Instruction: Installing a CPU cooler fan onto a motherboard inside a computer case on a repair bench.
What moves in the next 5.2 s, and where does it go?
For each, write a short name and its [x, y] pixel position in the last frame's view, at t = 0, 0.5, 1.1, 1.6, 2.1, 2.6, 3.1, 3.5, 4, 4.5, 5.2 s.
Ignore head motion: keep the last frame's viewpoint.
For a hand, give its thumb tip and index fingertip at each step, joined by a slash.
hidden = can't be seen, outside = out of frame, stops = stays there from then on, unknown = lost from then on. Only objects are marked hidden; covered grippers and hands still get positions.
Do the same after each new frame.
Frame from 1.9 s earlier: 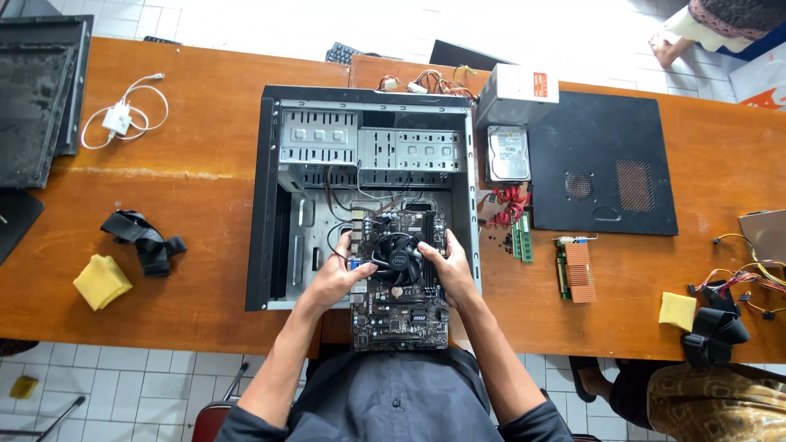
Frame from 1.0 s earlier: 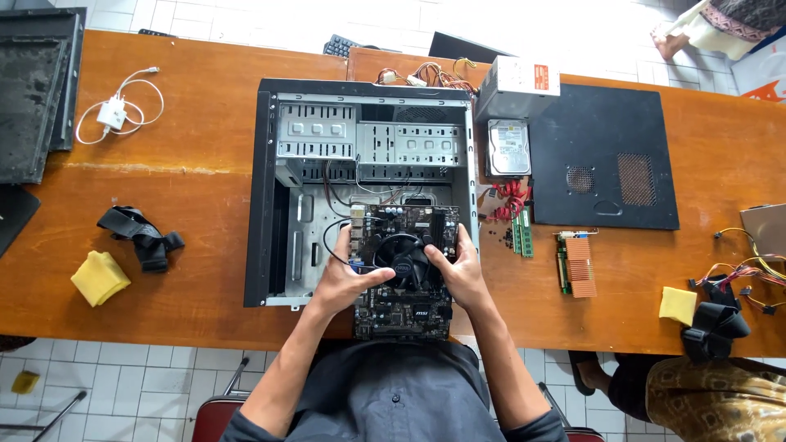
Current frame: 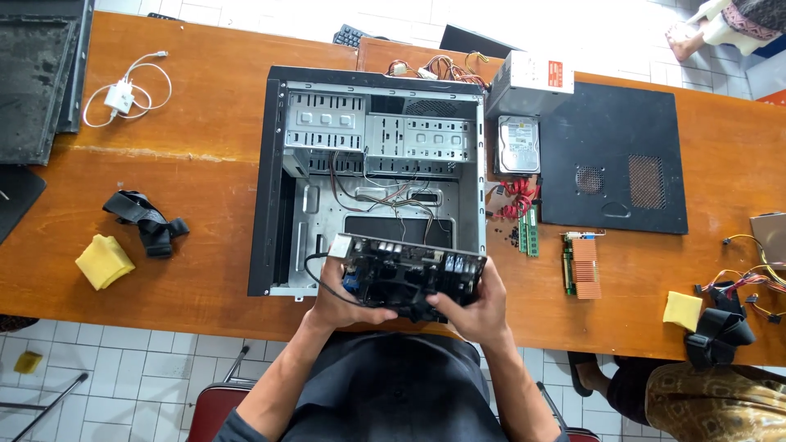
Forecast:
black motherboard with CPU cooler fan: [405, 275] [389, 297] [400, 292] [419, 281] [412, 280] [407, 279] [407, 275] [397, 271] stops
left hand: [397, 313]/[367, 244] [379, 332]/[358, 275] [393, 328]/[374, 268] [417, 322]/[378, 265] [410, 310]/[370, 244] [411, 305]/[362, 248] [409, 280]/[375, 237] [393, 259]/[358, 236] [393, 260]/[361, 237] [397, 258]/[365, 234] [390, 262]/[357, 235]
right hand: [423, 296]/[453, 261] [406, 327]/[426, 291] [427, 317]/[451, 282] [450, 294]/[466, 259] [434, 277]/[449, 253] [431, 276]/[443, 249] [442, 247]/[441, 236] [432, 240]/[422, 236] [421, 237]/[414, 241] [418, 237]/[415, 233] [420, 235]/[443, 191]

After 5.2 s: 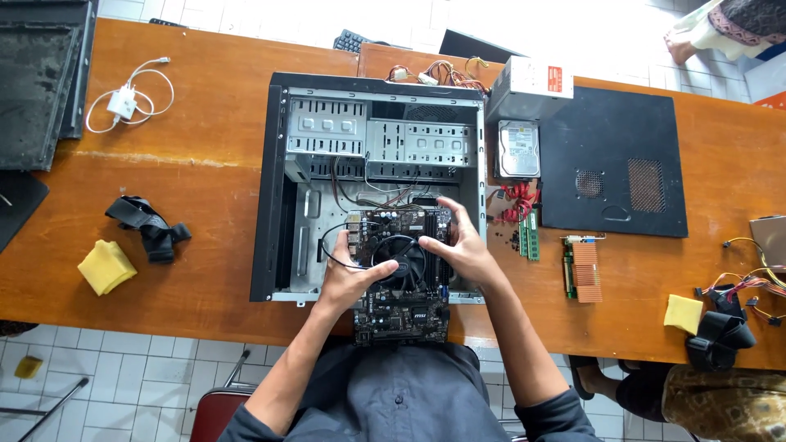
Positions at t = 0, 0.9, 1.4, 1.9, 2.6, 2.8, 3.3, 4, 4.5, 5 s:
black motherboard with CPU cooler fan: [402, 275] [384, 272] [380, 283] [384, 278] [381, 250] [384, 238] [364, 224] [358, 218] stops
left hand: [392, 265]/[359, 239] [390, 252]/[391, 210] [358, 207]/[386, 203] [324, 227]/[326, 212] [370, 266]/[347, 244] [353, 280]/[312, 265] [373, 262]/[356, 245] [356, 257]/[345, 241] stops
right hand: [422, 238]/[445, 195] [419, 225]/[413, 201] [412, 251]/[406, 233] [424, 257]/[422, 248] [426, 251]/[429, 238] [434, 245]/[441, 235] [406, 258]/[415, 244] [395, 275]/[421, 247] [409, 268]/[421, 246] [408, 265]/[419, 252]

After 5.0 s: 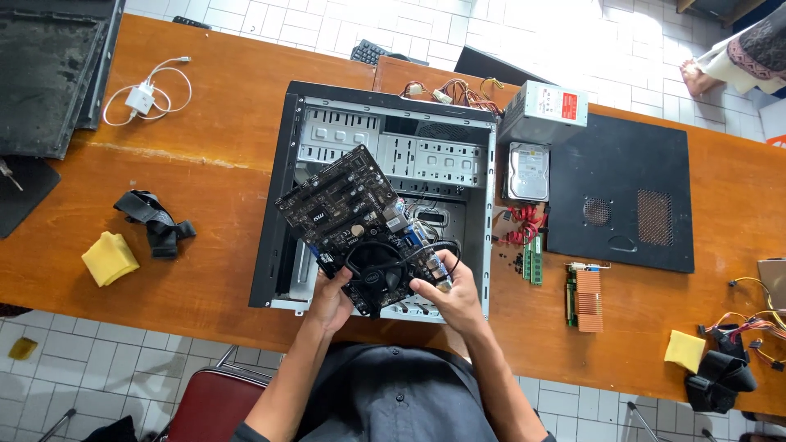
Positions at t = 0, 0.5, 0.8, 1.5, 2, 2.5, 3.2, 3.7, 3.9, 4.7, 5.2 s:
black motherboard with CPU cooler fan: [362, 230] [360, 228] [360, 227] [361, 225] [363, 226] [365, 226] [373, 231] [372, 243] stops
left hand: [354, 264]/[350, 247] [355, 261]/[346, 243] [353, 257]/[345, 242] [355, 252]/[350, 242] [356, 247]/[354, 235] [360, 244]/[356, 235] [363, 254]/[357, 242] stops
right hand: [410, 282]/[421, 269] [411, 282]/[413, 265] [407, 274]/[410, 257] [420, 260]/[412, 249] [418, 265]/[412, 243] [410, 263]/[415, 251] [415, 277]/[426, 257] [419, 260]/[454, 211] [404, 265]/[412, 233] [401, 265]/[410, 237] [402, 266]/[409, 239]

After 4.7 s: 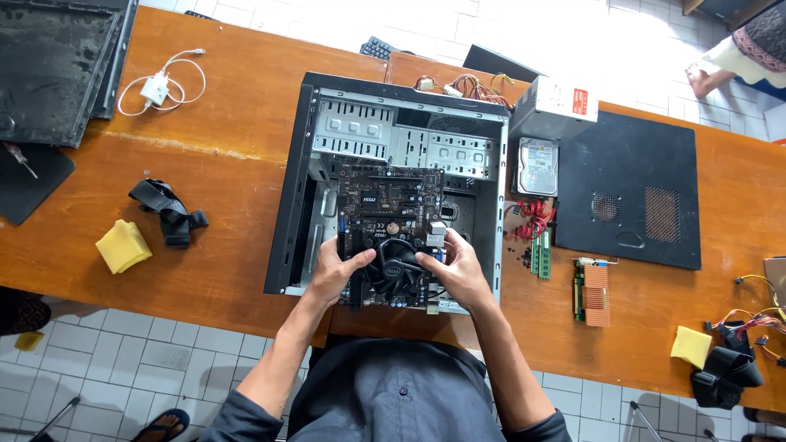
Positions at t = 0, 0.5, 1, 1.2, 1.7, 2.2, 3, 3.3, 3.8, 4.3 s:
black motherboard with CPU cooler fan: [388, 236] [390, 235] [405, 254] [409, 265] [398, 252] stops
left hand: [381, 248]/[371, 239] [380, 246]/[371, 240] [394, 288]/[376, 267] [392, 296]/[377, 274] [389, 288]/[385, 267] [385, 281]/[380, 270] [371, 278]/[367, 269] [369, 276]/[366, 267] [373, 276]/[370, 266] [383, 276]/[377, 263]
right hand: [416, 255]/[424, 228] [417, 256]/[423, 230] [430, 287]/[438, 253] [436, 290]/[443, 260] [434, 282]/[435, 251] [431, 269]/[425, 266] [427, 265]/[424, 261] [425, 267]/[429, 262] [429, 263]/[427, 234] [423, 266]/[425, 255]

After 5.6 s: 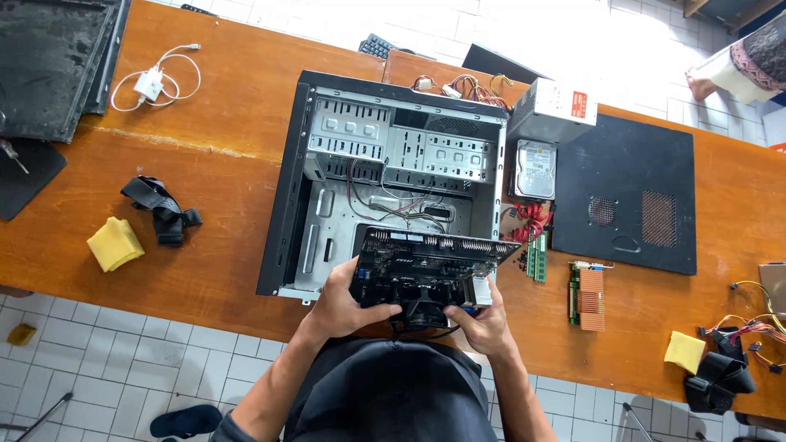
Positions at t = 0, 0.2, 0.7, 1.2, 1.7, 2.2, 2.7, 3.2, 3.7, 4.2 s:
black motherboard with CPU cooler fan: [424, 276] [423, 275] [422, 270] [418, 263] [416, 261] [440, 295] [433, 300] [444, 313] [441, 312] [421, 257]
left hand: [401, 308]/[388, 277] [399, 309]/[387, 277] [398, 302]/[386, 276] [399, 289]/[383, 270] [400, 283]/[383, 268] [410, 311]/[408, 278] [406, 321]/[401, 286] [406, 314]/[403, 294] [398, 313]/[402, 298] [388, 296]/[385, 237]
right hand: [445, 309]/[459, 272] [443, 312]/[457, 275] [441, 306]/[454, 267] [436, 300]/[441, 267] [437, 296]/[442, 260] [451, 316]/[467, 285] [447, 320]/[460, 291] [471, 316]/[470, 298] [480, 308]/[468, 283] [440, 285]/[447, 269]

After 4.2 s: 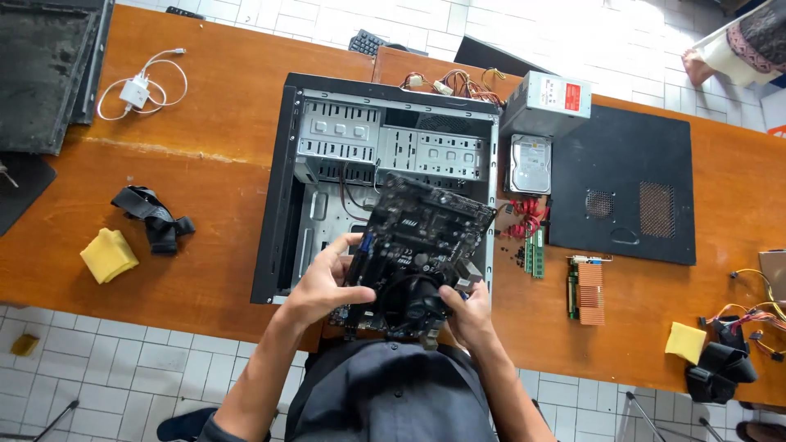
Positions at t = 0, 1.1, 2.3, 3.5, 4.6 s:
black motherboard with CPU cooler fan: [415, 259] [401, 267] [409, 263] [375, 251] [373, 247]
left hand: [381, 302]/[378, 241] [383, 285]/[379, 260] [360, 233]/[360, 237] [366, 252]/[356, 240] [368, 249]/[361, 234]
right hand: [436, 286]/[442, 270] [392, 255]/[388, 256] [414, 242]/[429, 226] [406, 258]/[418, 242] [402, 249]/[399, 240]

